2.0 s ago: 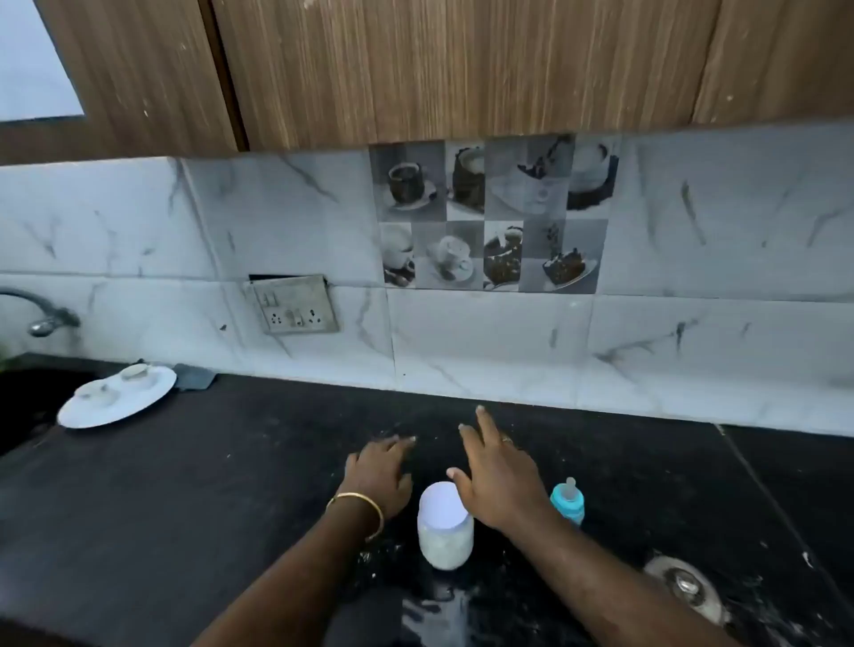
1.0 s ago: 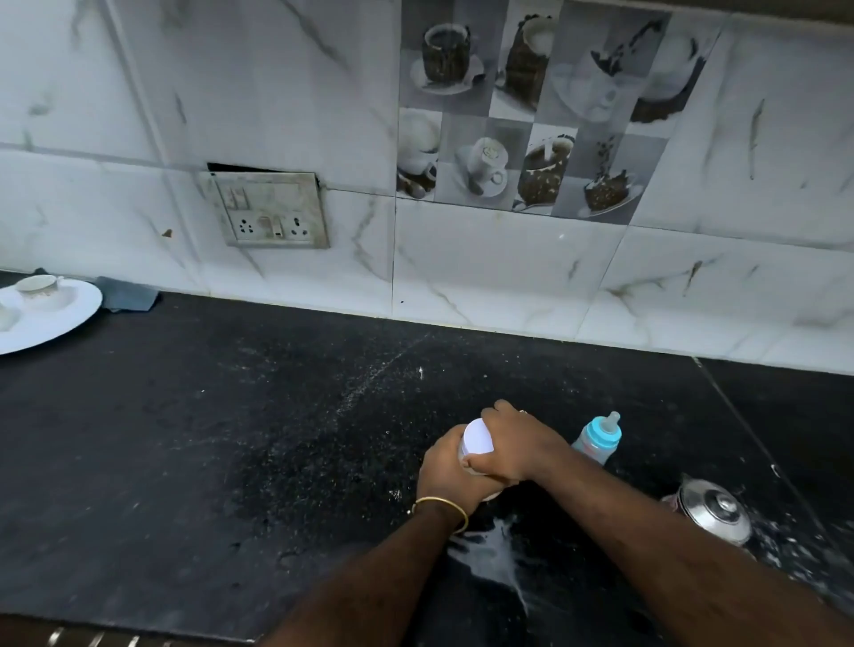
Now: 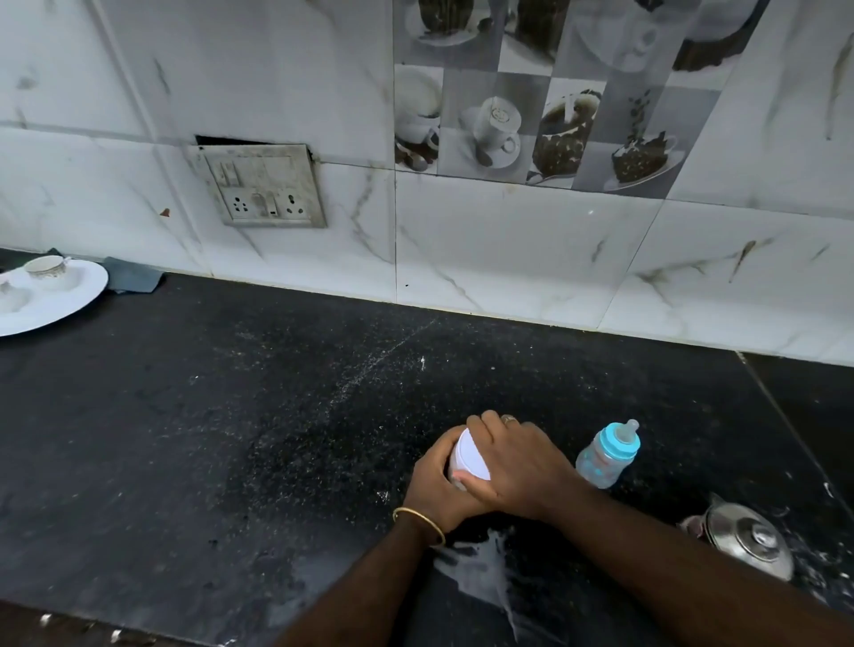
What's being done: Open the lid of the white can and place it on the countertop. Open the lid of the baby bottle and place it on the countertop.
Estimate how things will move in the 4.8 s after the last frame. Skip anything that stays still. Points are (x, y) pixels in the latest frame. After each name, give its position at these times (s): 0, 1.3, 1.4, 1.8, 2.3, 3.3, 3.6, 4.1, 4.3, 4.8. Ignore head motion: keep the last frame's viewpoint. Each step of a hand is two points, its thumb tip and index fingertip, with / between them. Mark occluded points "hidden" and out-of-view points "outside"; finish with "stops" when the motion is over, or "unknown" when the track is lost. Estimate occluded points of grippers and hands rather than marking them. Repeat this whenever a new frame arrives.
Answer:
lavender round jar lid: (471, 455) (477, 459) (479, 460) (471, 426) (388, 524) (408, 558) stops
left hand: (502, 494)/(479, 433) (508, 511)/(479, 439) (509, 512)/(478, 440) (457, 462)/(441, 411) (360, 524)/(370, 535) (454, 471)/(438, 440) (561, 454)/(545, 433) (601, 498)/(581, 477) (614, 496)/(586, 453) (637, 486)/(614, 455)
right hand: (456, 473)/(471, 427) (492, 496)/(461, 436) (505, 487)/(457, 441) (461, 466)/(475, 396) (373, 572)/(389, 478) (452, 585)/(449, 512) (572, 518)/(567, 482) (602, 461)/(627, 435) (596, 448)/(630, 440) (589, 443)/(619, 435)

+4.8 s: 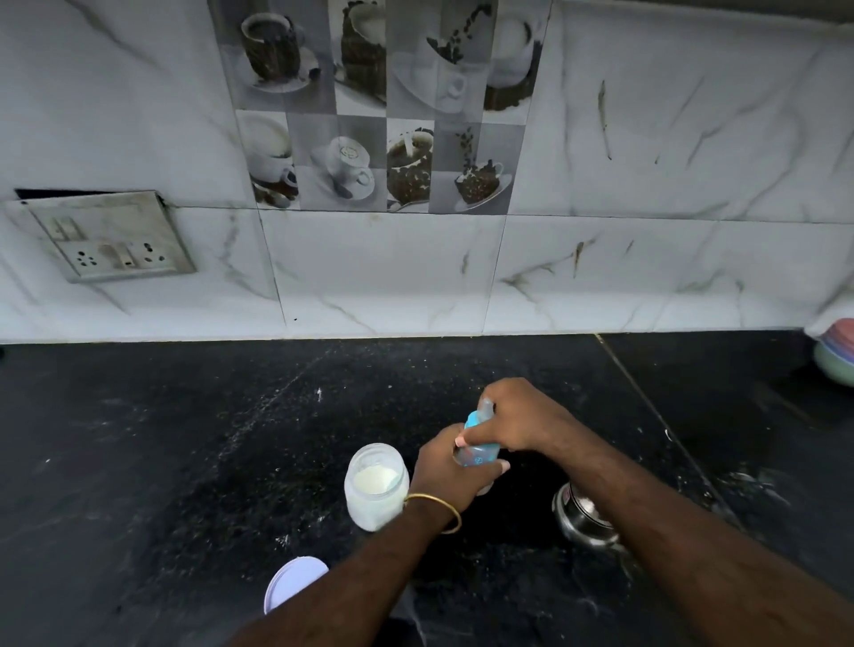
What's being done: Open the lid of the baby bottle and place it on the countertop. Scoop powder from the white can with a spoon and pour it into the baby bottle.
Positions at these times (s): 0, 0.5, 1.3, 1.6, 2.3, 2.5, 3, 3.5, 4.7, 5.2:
clear baby bottle: (476, 450) (481, 453) (482, 465) (477, 478) (472, 491) (472, 501) stops
teal bottle cap with nipple: (479, 420) (491, 432) (498, 442) (509, 427) (501, 467) stops
left hand: (506, 469)/(485, 445) (517, 475)/(491, 446) (518, 486)/(492, 454) (513, 500)/(488, 470) (527, 526)/(467, 468) (521, 554)/(435, 473) (381, 524)/(336, 491) (395, 520)/(323, 426) (389, 526)/(323, 438) (401, 529)/(321, 447)
right hand: (458, 439)/(484, 426) (489, 457)/(488, 432) (512, 462)/(483, 446) (525, 449)/(489, 420) (516, 470)/(484, 457) (518, 473)/(480, 452) (380, 465)/(372, 453) (385, 477)/(383, 447) (384, 449)/(398, 449) (396, 433)/(409, 439)

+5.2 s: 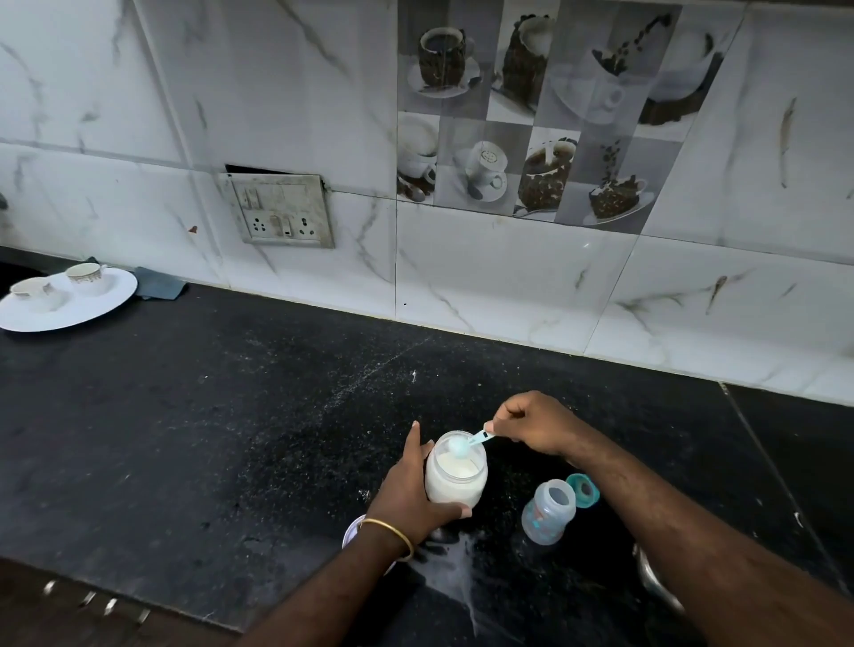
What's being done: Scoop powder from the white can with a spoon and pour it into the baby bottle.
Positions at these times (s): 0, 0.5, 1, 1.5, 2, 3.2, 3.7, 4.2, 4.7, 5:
clear baby bottle: (548, 512) (548, 512) (548, 512) (548, 512) (548, 512) (561, 493) (516, 411) (508, 411) stops
small mint-green scoop: (468, 443) (453, 452) (451, 456) (461, 449) (471, 442) (543, 403) (545, 360) (537, 365) (527, 371) (526, 373)
left hand: (475, 516)/(414, 421) (471, 507)/(422, 419) (467, 506)/(424, 421) (468, 510)/(424, 424) (491, 486)/(428, 423) (595, 510)/(574, 477) (548, 421)/(523, 390) (540, 415)/(515, 391) stops
right hand: (486, 426)/(497, 435) (469, 440)/(456, 436) (454, 455)/(446, 462) (486, 428)/(479, 431) (504, 430)/(497, 432) (584, 408)/(578, 406) (588, 365)/(586, 363) (576, 356)/(570, 353) (574, 384)/(554, 372) (571, 392)/(556, 379)

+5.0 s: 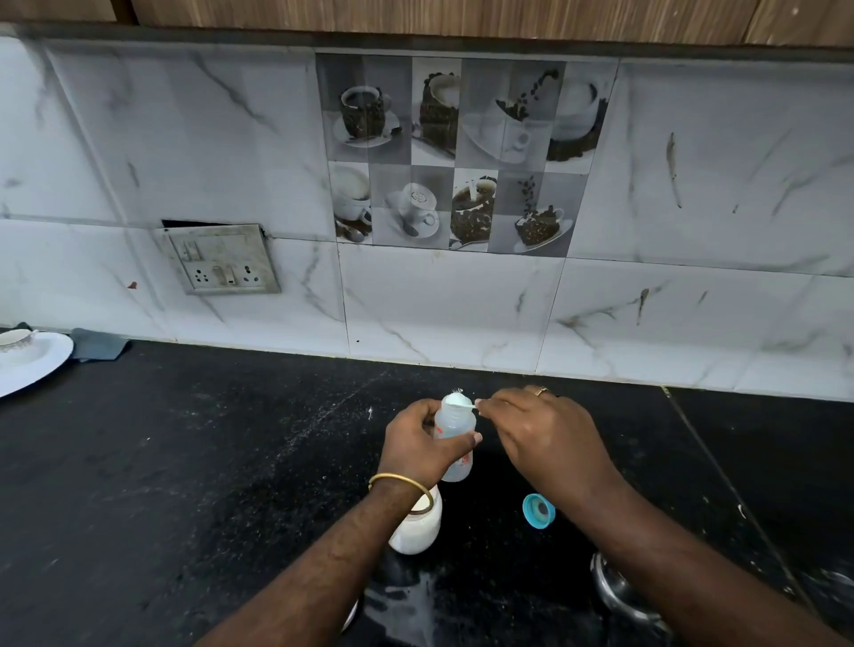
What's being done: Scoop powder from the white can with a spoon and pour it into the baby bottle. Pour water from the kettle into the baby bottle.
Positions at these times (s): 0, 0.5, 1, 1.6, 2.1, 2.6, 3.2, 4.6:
clear baby bottle: (455, 439) (462, 441) (462, 441) (373, 425) (466, 449) (536, 532) (544, 541) (525, 523)
small mint-green scoop: (462, 402) (470, 407) (472, 408) (433, 459) (422, 476) (412, 493) stops
small steel kettle: (622, 591) (622, 591) (622, 591) (622, 591) (622, 591) (622, 591) (622, 591) (615, 557)
left hand: (479, 439)/(455, 417) (486, 444)/(461, 419) (487, 446)/(462, 419) (398, 429)/(371, 406) (490, 459)/(466, 427) (557, 556)/(538, 518) (571, 579)/(533, 518) (541, 555)/(528, 510)
right hand: (501, 417)/(486, 405) (514, 428)/(499, 413) (511, 417)/(499, 410) (461, 453)/(452, 453) (510, 483)/(511, 478) (685, 541)/(680, 542) (673, 599)/(670, 631) (649, 575)/(651, 615)

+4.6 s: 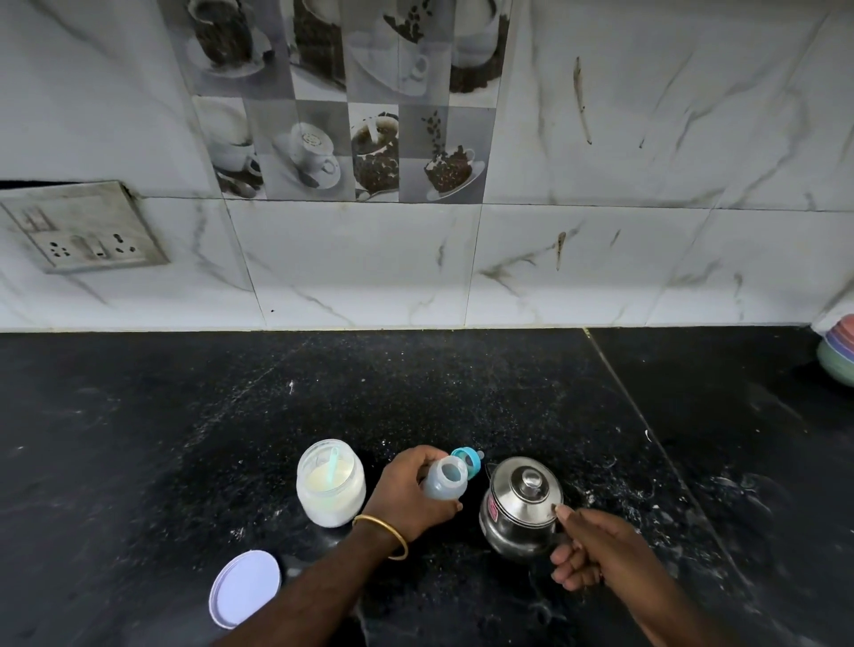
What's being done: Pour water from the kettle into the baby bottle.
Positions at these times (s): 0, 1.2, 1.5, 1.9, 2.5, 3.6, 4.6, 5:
clear baby bottle: (444, 480) (433, 483) (438, 486) (439, 489) (442, 490) (447, 494) (452, 499) (455, 499)
small steel kettle: (520, 506) (499, 472) (503, 468) (508, 462) (510, 457) (511, 453) (513, 457) (511, 465)
left hand: (461, 508)/(449, 466) (453, 511)/(442, 467) (455, 515)/(444, 470) (456, 519)/(445, 473) (459, 520)/(448, 475) (463, 526)/(450, 478) (471, 530)/(457, 481) (472, 532)/(460, 483)
right hand: (558, 513)/(559, 549) (495, 442)/(546, 466) (494, 438)/(548, 457) (496, 434)/(553, 450) (492, 429)/(544, 445) (489, 427)/(536, 439) (492, 430)/(524, 437) (490, 440)/(523, 441)

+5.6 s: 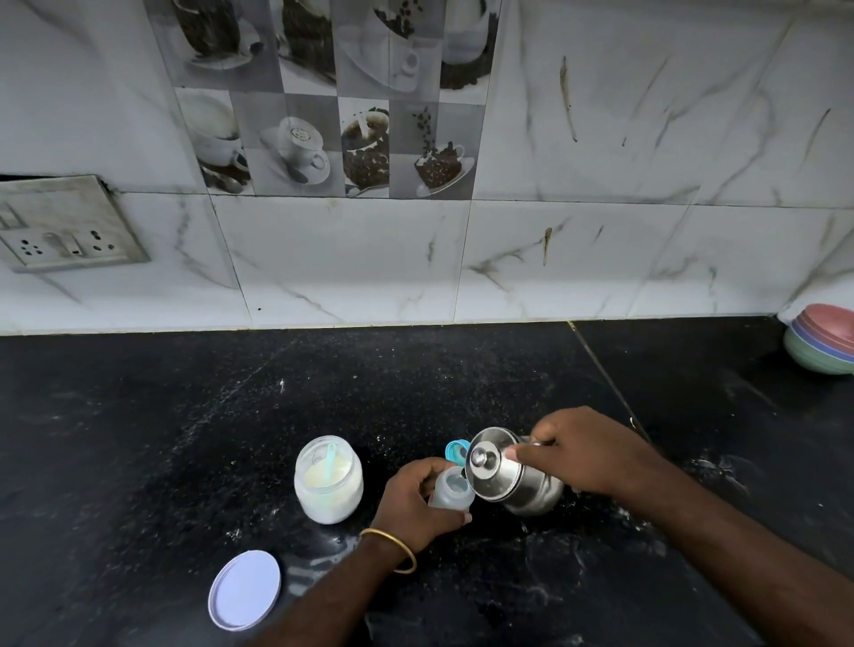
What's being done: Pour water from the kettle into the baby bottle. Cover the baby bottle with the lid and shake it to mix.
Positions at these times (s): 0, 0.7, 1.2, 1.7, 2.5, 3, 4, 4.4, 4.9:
clear baby bottle: (451, 492) (440, 484) (439, 482) (435, 471) (446, 471) (435, 476) (437, 470) (436, 455) (449, 462)
teal bottle cap with nipple: (458, 452) (458, 452) (458, 452) (461, 453) (461, 435) (447, 448) (443, 433) (445, 408) (455, 407)
small steel kettle: (512, 472) (531, 487) stops
left hand: (469, 523)/(456, 476) (458, 515)/(443, 469) (459, 508)/(442, 463) (452, 497)/(436, 457) (464, 493)/(445, 448) (461, 490)/(441, 443) (453, 483)/(437, 433) (467, 472)/(452, 440) (477, 476)/(472, 449)
right hand: (505, 447)/(561, 467) (559, 477)/(569, 514) (555, 439)/(571, 426) (489, 466)/(445, 435) (487, 441)/(444, 430) (459, 454)/(430, 443) (423, 472)/(395, 399) (414, 422)/(412, 422) (422, 424)/(421, 419)

